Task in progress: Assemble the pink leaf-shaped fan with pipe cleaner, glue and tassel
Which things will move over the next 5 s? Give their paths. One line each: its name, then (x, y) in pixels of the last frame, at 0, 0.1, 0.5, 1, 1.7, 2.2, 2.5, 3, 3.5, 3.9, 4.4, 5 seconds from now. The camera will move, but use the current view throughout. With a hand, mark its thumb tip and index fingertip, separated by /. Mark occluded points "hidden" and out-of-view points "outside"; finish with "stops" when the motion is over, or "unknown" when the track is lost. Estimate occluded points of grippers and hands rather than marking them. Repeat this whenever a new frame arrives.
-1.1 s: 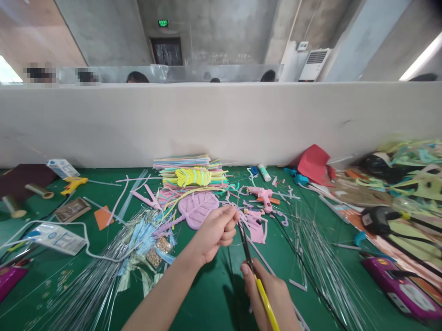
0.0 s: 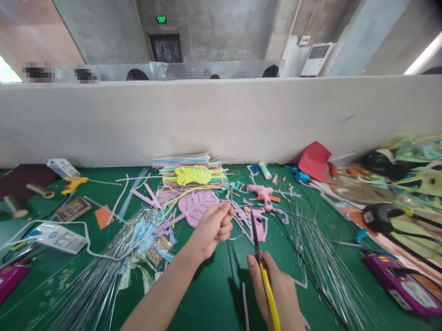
scissors with yellow and red handles: (260, 262) (262, 260) (258, 264) (255, 263) (263, 255) (263, 254) (262, 255) (260, 250) (282, 244) (290, 243) (294, 239) (294, 239)
thin pale thread: hidden hidden hidden hidden hidden hidden hidden hidden (231, 237) (232, 238) (234, 240) (220, 252)
left hand: (229, 203)/(229, 215) (228, 201)/(227, 213) (223, 196)/(222, 209) (220, 204)/(219, 208) (225, 205)/(221, 210) (226, 206)/(224, 212) (226, 206)/(224, 212) (227, 205)/(225, 212) (229, 202)/(226, 215) (236, 204)/(231, 221) (237, 208)/(232, 224) (229, 219)/(226, 223)
right hand: (247, 259)/(253, 270) (252, 257)/(256, 268) (238, 286)/(252, 249) (242, 286)/(247, 243) (248, 255)/(249, 242) (250, 252)/(250, 242) (250, 253)/(252, 243) (245, 264)/(254, 240) (270, 247)/(281, 233) (288, 242)/(292, 233) (259, 196)/(253, 195) (234, 205)/(231, 209)

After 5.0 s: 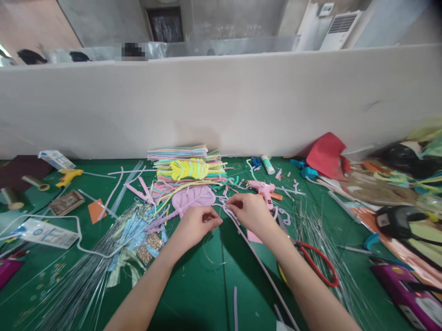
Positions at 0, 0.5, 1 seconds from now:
thin pale thread: (211, 256) (219, 230) (219, 208)
left hand: (222, 220)/(220, 224) (224, 226)/(221, 231) (214, 227)/(211, 234)
right hand: (230, 205)/(226, 208) (219, 224)/(217, 224) (226, 221)/(229, 226)

